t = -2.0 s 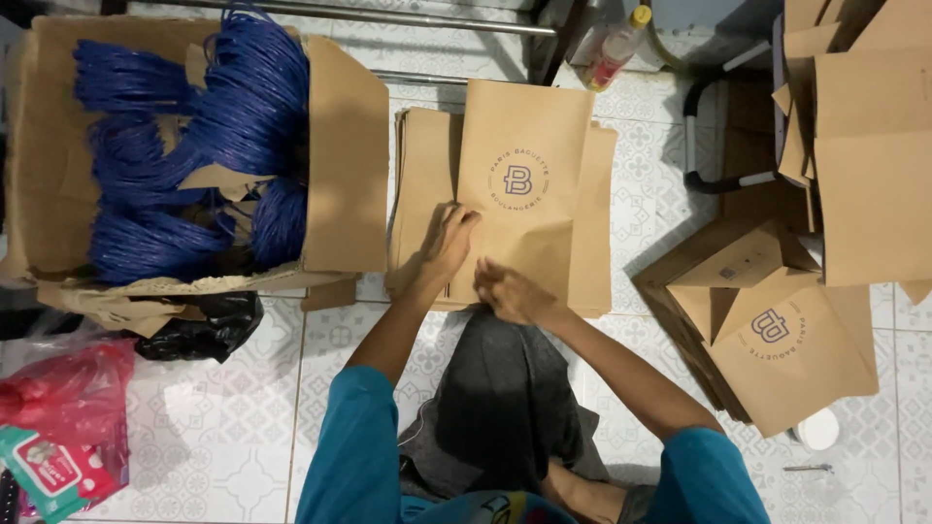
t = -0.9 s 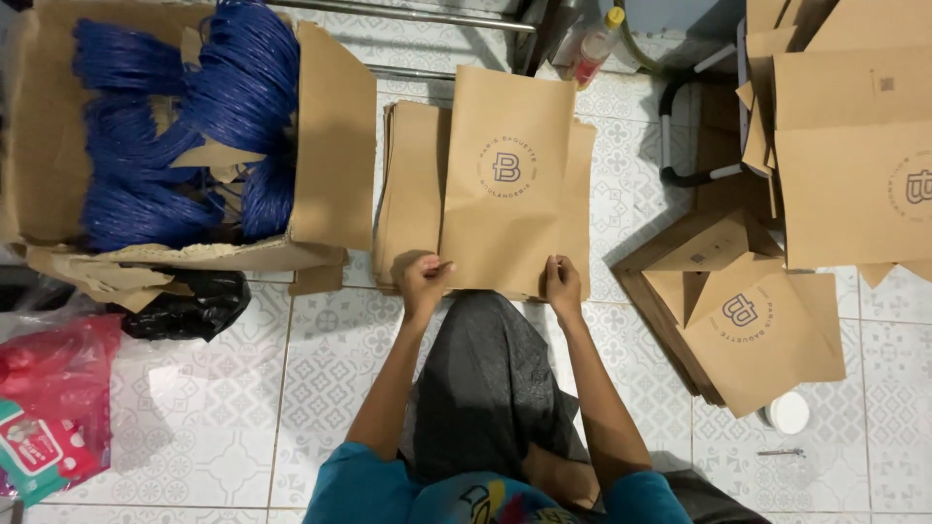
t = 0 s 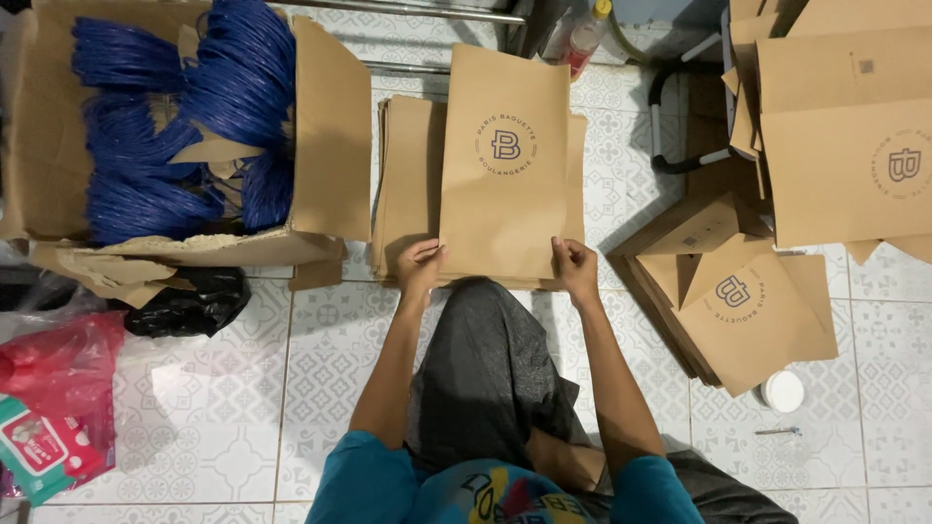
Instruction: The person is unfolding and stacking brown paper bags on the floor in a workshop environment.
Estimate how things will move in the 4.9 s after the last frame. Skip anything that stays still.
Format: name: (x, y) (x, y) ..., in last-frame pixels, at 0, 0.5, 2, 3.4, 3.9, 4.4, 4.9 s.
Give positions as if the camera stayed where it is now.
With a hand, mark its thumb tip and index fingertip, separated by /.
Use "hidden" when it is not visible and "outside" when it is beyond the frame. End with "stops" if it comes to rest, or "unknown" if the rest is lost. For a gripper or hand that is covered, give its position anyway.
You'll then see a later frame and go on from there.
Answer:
brown paper bag with round logo: (505, 164) (503, 170) (499, 177) (499, 184) (493, 188) (492, 184) (493, 178)
left hand: (449, 246)/(437, 239) (449, 252)/(439, 247) (443, 210)/(442, 211) (445, 136)/(448, 125) (445, 142)/(450, 136) (440, 133)/(444, 126) (448, 132)/(455, 123)
right hand: (555, 236)/(551, 249) (542, 247)/(562, 232) (453, 253)/(452, 219) (461, 129)/(474, 102) (462, 134)/(475, 105) (497, 113)/(521, 90) (482, 247)/(499, 209)

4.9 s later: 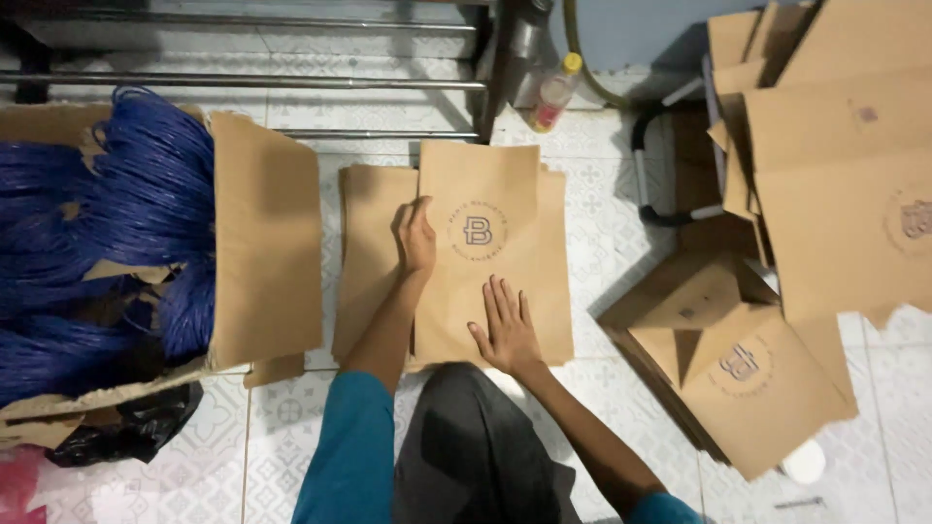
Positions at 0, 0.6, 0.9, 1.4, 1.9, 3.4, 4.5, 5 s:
brown paper bag with round logo: (476, 252) (481, 253) (509, 251) (704, 507) outside outside outside outside
left hand: (424, 207)/(431, 196) (455, 329)/(448, 298) (461, 294)/(445, 263) outside/(732, 516) outside outside outside outside
right hand: (468, 328)/(484, 285) (508, 277)/(533, 256) (554, 287)/(572, 264) outside outside outside outside outside

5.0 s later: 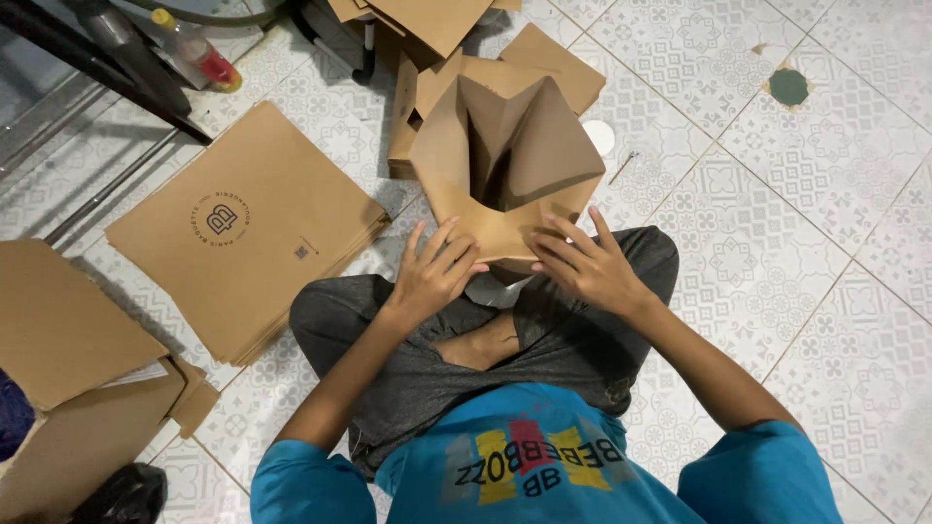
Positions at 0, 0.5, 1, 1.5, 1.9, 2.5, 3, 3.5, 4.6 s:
brown paper bag with round logo: (507, 169) (498, 165) (500, 162) (498, 170) (482, 173) (492, 173) (497, 165) (499, 162) (459, 185)
left hand: (487, 264)/(479, 249) (518, 258)/(512, 248) (509, 270)/(497, 249) (505, 283)/(495, 242) (433, 234)/(446, 214) (451, 231)/(466, 217) (478, 229)/(490, 207) (486, 233)/(478, 232) (444, 217)/(452, 232)
right hand: (532, 262)/(532, 248) (525, 260)/(527, 247) (557, 255)/(551, 250) (528, 262)/(526, 245) (544, 252)/(529, 244) (545, 243)/(546, 236) (491, 238)/(501, 219) (490, 240)/(491, 228) (510, 244)/(504, 242)

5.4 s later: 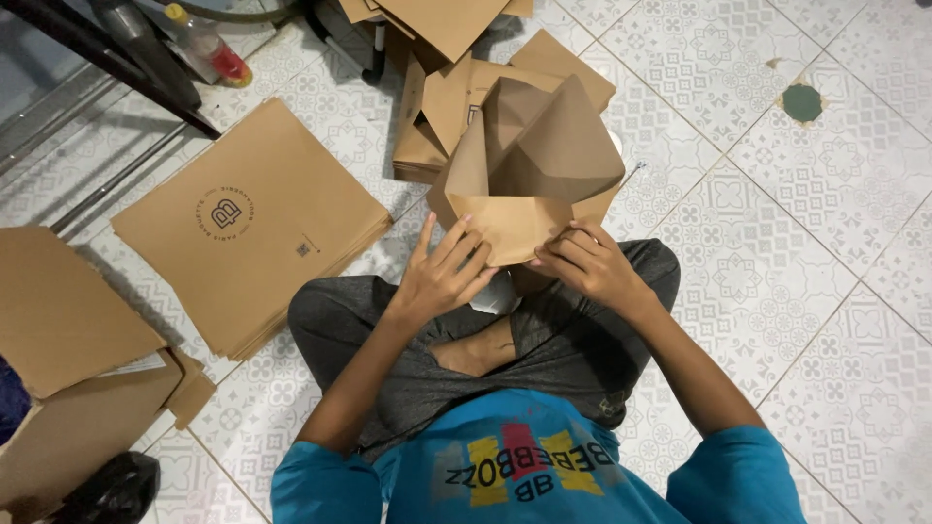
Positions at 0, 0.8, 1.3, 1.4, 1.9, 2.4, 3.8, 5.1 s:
brown paper bag with round logo: (524, 175) (522, 170) (517, 164) (514, 163) (514, 160) (506, 167) (565, 220) (546, 205)
left hand: (496, 266)/(491, 248) (496, 256)/(499, 244) (488, 249)/(491, 250) (486, 251)/(491, 252) (488, 255)/(495, 255) (522, 271)/(519, 248) (527, 280)/(526, 257) (471, 251)/(482, 261)
right hand: (533, 260)/(541, 255) (526, 259)/(529, 254) (549, 241)/(551, 237) (546, 241)/(549, 238) (504, 254)/(505, 251) (514, 265)/(512, 261) (561, 278)/(551, 257) (542, 268)/(552, 260)

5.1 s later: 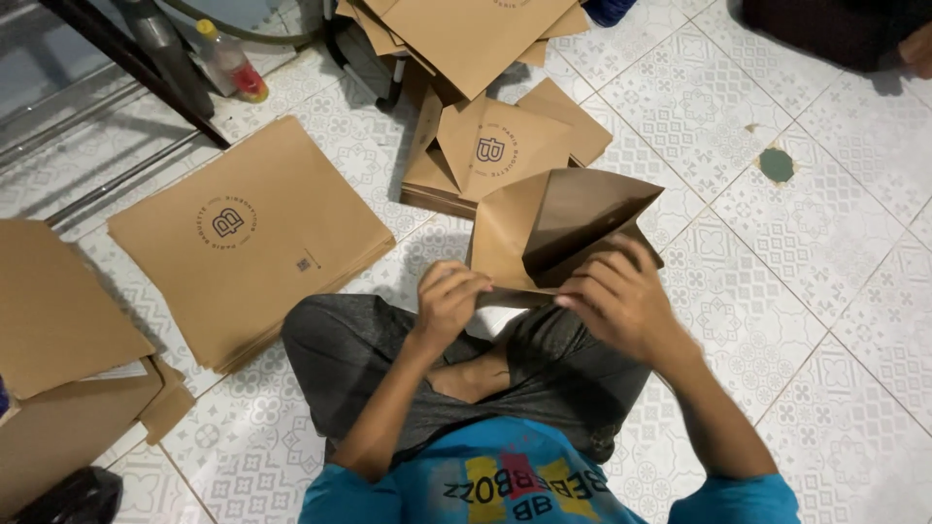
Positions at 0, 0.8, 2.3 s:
brown paper bag with round logo: (561, 237) (538, 234) (520, 215)
left hand: (484, 276)/(493, 286) (525, 308)/(512, 306) (501, 291)/(492, 268)
right hand: (555, 296)/(565, 289) (566, 295)/(556, 275) (559, 268)/(571, 258)

